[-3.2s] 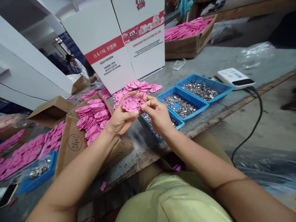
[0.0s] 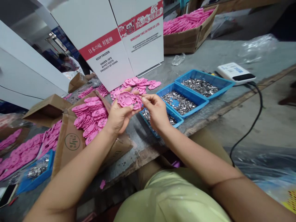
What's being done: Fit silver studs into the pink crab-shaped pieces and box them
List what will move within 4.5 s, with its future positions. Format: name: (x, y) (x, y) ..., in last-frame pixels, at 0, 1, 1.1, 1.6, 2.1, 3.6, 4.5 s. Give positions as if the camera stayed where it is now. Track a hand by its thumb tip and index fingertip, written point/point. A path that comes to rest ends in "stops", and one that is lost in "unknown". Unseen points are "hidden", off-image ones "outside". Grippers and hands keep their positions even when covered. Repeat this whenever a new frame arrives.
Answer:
pink crab-shaped plastic piece: (129, 101) (132, 105) (132, 105) (130, 107) (131, 108) (127, 105) (125, 105)
left hand: (138, 106)/(131, 90) (134, 107)/(139, 102) (136, 108)/(138, 103) (135, 110)/(136, 104) (134, 111)/(136, 104) (143, 108)/(136, 102) (142, 109)/(131, 103)
right hand: (140, 98)/(144, 100) (177, 102)/(176, 101) (178, 102)/(177, 101) (177, 99)/(176, 98) (176, 102)/(174, 101) (138, 103)/(137, 104) (136, 104)/(137, 109)

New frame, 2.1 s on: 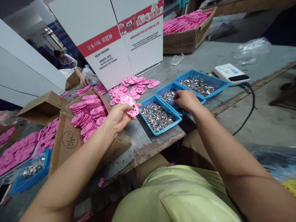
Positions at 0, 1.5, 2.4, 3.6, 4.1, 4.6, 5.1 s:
pink crab-shaped plastic piece: (130, 105) (127, 102) (125, 103) (124, 101) (133, 100) stops
left hand: (134, 108)/(136, 102) (143, 106)/(136, 100) (141, 106)/(131, 101) (140, 104)/(128, 99) (145, 111)/(137, 96) (147, 110)/(138, 96) (148, 110)/(138, 97)
right hand: (174, 101)/(173, 100) (138, 100)/(136, 101) (136, 102)/(137, 107) (132, 104)/(136, 107) (137, 100)/(141, 103) (136, 100)/(141, 104) (139, 100)/(141, 103)

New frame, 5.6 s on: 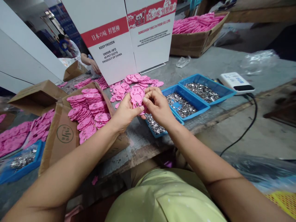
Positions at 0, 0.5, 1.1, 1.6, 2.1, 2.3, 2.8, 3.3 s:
left hand: (152, 110)/(143, 95) (150, 108)/(140, 91) (148, 108)/(139, 92) (146, 104)/(139, 95) (144, 106)/(137, 96) (143, 105)/(136, 97) (141, 103)/(136, 98) (140, 100)/(136, 97)
right hand: (142, 100)/(145, 102) (143, 99)/(145, 101) (143, 98)/(145, 102) (195, 86)/(194, 84) unknown

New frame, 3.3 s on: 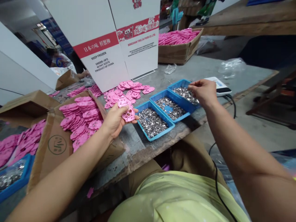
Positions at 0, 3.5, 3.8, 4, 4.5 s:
blue tray of silver studs: (188, 93) (188, 94) (186, 94) (184, 94) (181, 97)
left hand: (132, 106)/(128, 104) (124, 104)/(130, 101) stops
right hand: (185, 87)/(187, 87) (187, 97)/(187, 98) (180, 98)/(179, 98) stops

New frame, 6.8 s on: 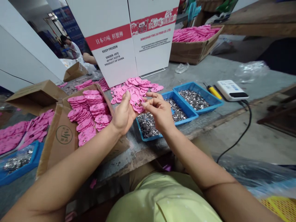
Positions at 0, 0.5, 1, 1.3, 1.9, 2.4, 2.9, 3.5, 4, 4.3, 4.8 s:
pink crab-shaped plastic piece: (136, 101) (136, 98) (136, 99) (136, 100) (113, 91) (82, 124) (107, 144) (110, 145) stops
small silver stud: (141, 104) (140, 103) (139, 103) (140, 103) (121, 91) hidden hidden hidden hidden hidden hidden
left hand: (130, 88)/(144, 88) (133, 87)/(143, 86) (133, 88)/(146, 87) (135, 93)/(141, 90) (122, 97)/(118, 83) (83, 128)/(81, 120) (105, 149)/(110, 139) (108, 149)/(116, 135) (105, 126)/(111, 120) (107, 125)/(111, 119) (109, 126)/(110, 118)
right hand: (141, 104)/(144, 109) (140, 103)/(143, 107) (138, 103)/(143, 106) (143, 104)/(145, 105) (149, 124)/(151, 124) (148, 128)/(150, 129) (148, 128)/(150, 130) (149, 129)/(150, 130) (148, 128)/(149, 130) stops

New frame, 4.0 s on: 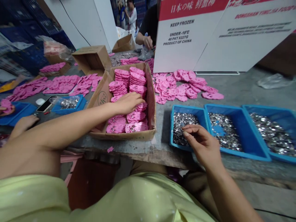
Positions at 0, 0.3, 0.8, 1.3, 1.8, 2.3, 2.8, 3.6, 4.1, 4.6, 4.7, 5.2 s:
pink crab-shaped plastic piece: hidden hidden hidden hidden (167, 91) (182, 81) (190, 93) (195, 95) stops
small silver stud: hidden hidden hidden hidden hidden hidden hidden (207, 108) (196, 106) (201, 108) (201, 107) (198, 109)
left hand: (137, 106)/(143, 103) (138, 106)/(143, 102) (139, 108)/(142, 100) (137, 99)/(141, 92) (167, 88)/(164, 80) (186, 90)/(191, 87) (191, 101)/(195, 95) (195, 108)/(198, 98) (207, 110)/(193, 96) (204, 111)/(194, 95) (204, 111)/(194, 96) (195, 111)/(193, 95)
right hand: (183, 131)/(184, 134) (183, 131)/(183, 134) (184, 129)/(184, 132) (160, 101)/(159, 99) (170, 96)/(172, 93) (187, 115)/(185, 111) (184, 120)/(179, 121) (205, 108)/(205, 113) (198, 105)/(198, 111) (206, 103)/(203, 111) (206, 103)/(202, 111) (198, 108)/(198, 109)

